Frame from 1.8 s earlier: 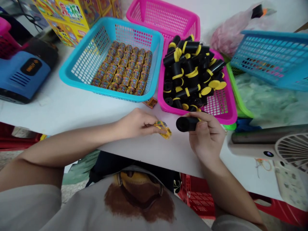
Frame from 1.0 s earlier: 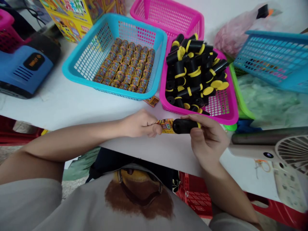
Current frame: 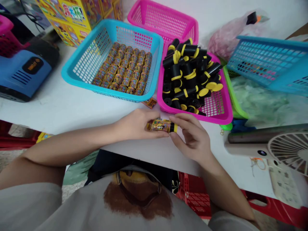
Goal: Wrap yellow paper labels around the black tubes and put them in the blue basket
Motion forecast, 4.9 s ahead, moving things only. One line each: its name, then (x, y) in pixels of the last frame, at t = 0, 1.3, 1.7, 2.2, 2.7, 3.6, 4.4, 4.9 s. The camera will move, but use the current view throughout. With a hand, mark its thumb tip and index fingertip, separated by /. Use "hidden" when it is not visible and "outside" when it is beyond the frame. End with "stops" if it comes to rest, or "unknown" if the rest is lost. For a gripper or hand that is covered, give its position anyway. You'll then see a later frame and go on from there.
black tube with yellow cap: (165, 126) (160, 131) (159, 132) (160, 132) (141, 68) hidden hidden hidden
yellow printed label sleeve: (159, 126) (159, 135) (156, 136) (158, 136) (139, 72) hidden hidden hidden
black tube with yellow cap: hidden hidden hidden hidden hidden (187, 102) (194, 101) (187, 108)
yellow printed label sleeve: hidden hidden hidden hidden hidden hidden (150, 151) (163, 119)
left hand: (168, 136)/(155, 126) (174, 152)/(171, 125) (172, 149)/(170, 117) (170, 145)/(165, 120) (152, 81)/(147, 72) (144, 76)/(144, 72) (139, 161)/(159, 157) (166, 120)/(170, 106)
right hand: (171, 133)/(169, 118) (155, 142)/(158, 133) (158, 143)/(156, 140) (159, 144)/(153, 138) (177, 99)/(176, 94) (181, 101)/(184, 94) (188, 100)/(193, 88) unknown

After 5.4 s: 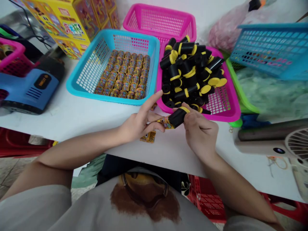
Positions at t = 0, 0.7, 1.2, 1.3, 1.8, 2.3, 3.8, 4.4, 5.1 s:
black tube with yellow cap: (179, 117) (165, 122) (164, 121) (159, 123) (158, 126) (159, 126) hidden hidden hidden
yellow printed label sleeve: (165, 123) (156, 122) (157, 122) (156, 124) (156, 129) (156, 130) hidden hidden hidden
small stack of flat yellow labels: (148, 137) (148, 137) (148, 137) (148, 137) hidden hidden (148, 135) (147, 157) (152, 133)
left hand: (165, 131)/(161, 91) (166, 135)/(158, 93) (169, 136)/(160, 100) (171, 136)/(158, 98) (168, 134)/(165, 110) (167, 134)/(164, 110) (152, 162)/(151, 141) (141, 170)/(148, 161) (154, 126)/(161, 125)
right hand: (185, 114)/(174, 127) (164, 129)/(165, 118) (166, 136)/(173, 117) (159, 134)/(164, 117) (156, 135)/(155, 120) (158, 136)/(155, 128) (190, 95)/(194, 84) (188, 96)/(191, 86) (190, 101)/(195, 90)

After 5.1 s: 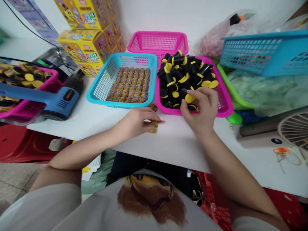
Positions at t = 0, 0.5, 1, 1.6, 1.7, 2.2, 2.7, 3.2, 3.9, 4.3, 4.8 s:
black tube with yellow cap: (187, 96) (181, 109) (171, 116) (170, 116) (168, 117) (165, 119) (164, 117) (161, 121) (156, 122) (147, 106) hidden
yellow printed label sleeve: (155, 122) (163, 119) (160, 121) (162, 120) (160, 119) (162, 120) (163, 119) (160, 124) (154, 125) (146, 110) hidden
left hand: (155, 124)/(161, 123) (162, 119)/(160, 124) (158, 122)/(167, 113) (161, 125)/(170, 111) (163, 125)/(170, 106) (164, 128)/(165, 100) (164, 120)/(158, 99) (170, 130)/(163, 110) (166, 130)/(160, 107) (156, 111)/(151, 102) (132, 98)/(130, 96)
right hand: (184, 101)/(186, 92) (184, 111)/(185, 99) (175, 116)/(173, 107) (173, 119)/(172, 108) (171, 123)/(171, 110) (171, 124)/(166, 114) (159, 125)/(163, 106) (156, 132)/(160, 116) (156, 130)/(154, 122) (170, 110)/(172, 96) (161, 92)/(162, 90)

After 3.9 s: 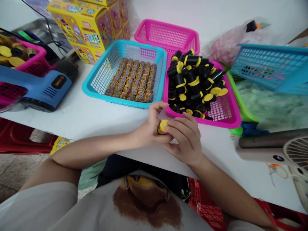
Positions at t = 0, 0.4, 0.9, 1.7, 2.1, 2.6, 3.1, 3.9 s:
black tube with yellow cap: (163, 127) (157, 109) hidden hidden hidden hidden hidden hidden
yellow printed label sleeve: (161, 130) (154, 113) hidden hidden hidden hidden hidden hidden
black tube with yellow cap: hidden hidden hidden (207, 102) (205, 105) (193, 109) (194, 118) (184, 123)
yellow printed label sleeve: hidden hidden hidden hidden hidden (160, 138) (172, 126) (170, 124)
small stack of flat yellow labels: (157, 132) (157, 132) (157, 132) (154, 143) (156, 144) (155, 147) stops
left hand: (173, 137)/(169, 111) (166, 115)/(162, 104) (134, 95)/(133, 92) (151, 167)/(153, 153) (152, 161)/(158, 156) (157, 137)/(164, 135) (172, 129)/(164, 134) (169, 132)/(169, 127)
right hand: (162, 136)/(163, 128) (180, 116)/(186, 100) (168, 93)/(168, 90) (198, 109)/(209, 94) (193, 113)/(207, 102) (202, 115)/(205, 108) (202, 120)/(200, 111) (189, 125)/(190, 115)

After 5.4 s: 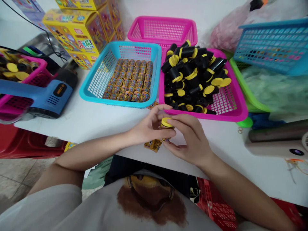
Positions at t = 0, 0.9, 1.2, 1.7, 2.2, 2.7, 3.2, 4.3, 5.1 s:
black tube with yellow cap: (167, 126) (161, 128) (161, 130) (161, 131) hidden hidden hidden hidden hidden
yellow printed label sleeve: (165, 130) (159, 131) (158, 134) (158, 135) hidden hidden hidden hidden hidden
black tube with yellow cap: hidden hidden hidden hidden hidden (205, 94) (195, 106) (191, 109) (181, 125)
yellow printed label sleeve: hidden hidden hidden hidden hidden hidden (152, 125) hidden (164, 126)
left hand: (176, 135)/(171, 109) (172, 139)/(168, 113) (173, 142)/(167, 120) (171, 143)/(165, 125) (127, 93)/(121, 88) (147, 120)/(150, 111) (153, 137)/(156, 127) unknown
right hand: (164, 136)/(166, 120) (159, 139)/(156, 132) (163, 144)/(157, 135) (162, 144)/(161, 136) unknown

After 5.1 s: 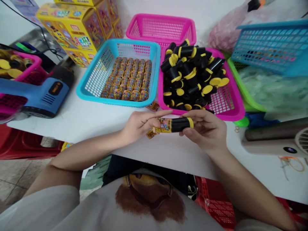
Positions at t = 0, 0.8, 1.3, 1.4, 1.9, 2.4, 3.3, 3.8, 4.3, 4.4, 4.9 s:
black tube with yellow cap: (180, 124) (165, 121) (158, 137) (159, 134) (129, 90) hidden hidden hidden hidden hidden hidden
yellow printed label sleeve: (163, 126) (163, 123) (156, 140) (157, 137) (127, 93) hidden hidden hidden hidden hidden hidden
black tube with yellow cap: hidden hidden hidden hidden hidden hidden (194, 102) (197, 102) (215, 112) (214, 114) (196, 108)
small stack of flat yellow labels: (151, 134) (151, 134) (151, 134) (151, 134) (151, 134) (151, 134) (151, 130) (152, 125) (155, 128) (156, 128) (158, 132)
left hand: (164, 122)/(170, 119) (173, 132)/(156, 112) (173, 150)/(169, 126) (175, 150)/(170, 125) (141, 98)/(134, 91) (116, 90)/(112, 88) (150, 146)/(155, 136) (148, 133)/(160, 129) unknown
right hand: (179, 130)/(181, 118) (162, 133)/(167, 117) (158, 146)/(156, 138) (159, 146)/(157, 142) (188, 101)/(190, 88) (166, 100)/(165, 96) (186, 106)/(188, 101) (190, 107)/(197, 99) (215, 102)/(210, 84) (213, 104)/(208, 86) (202, 111)/(196, 94)

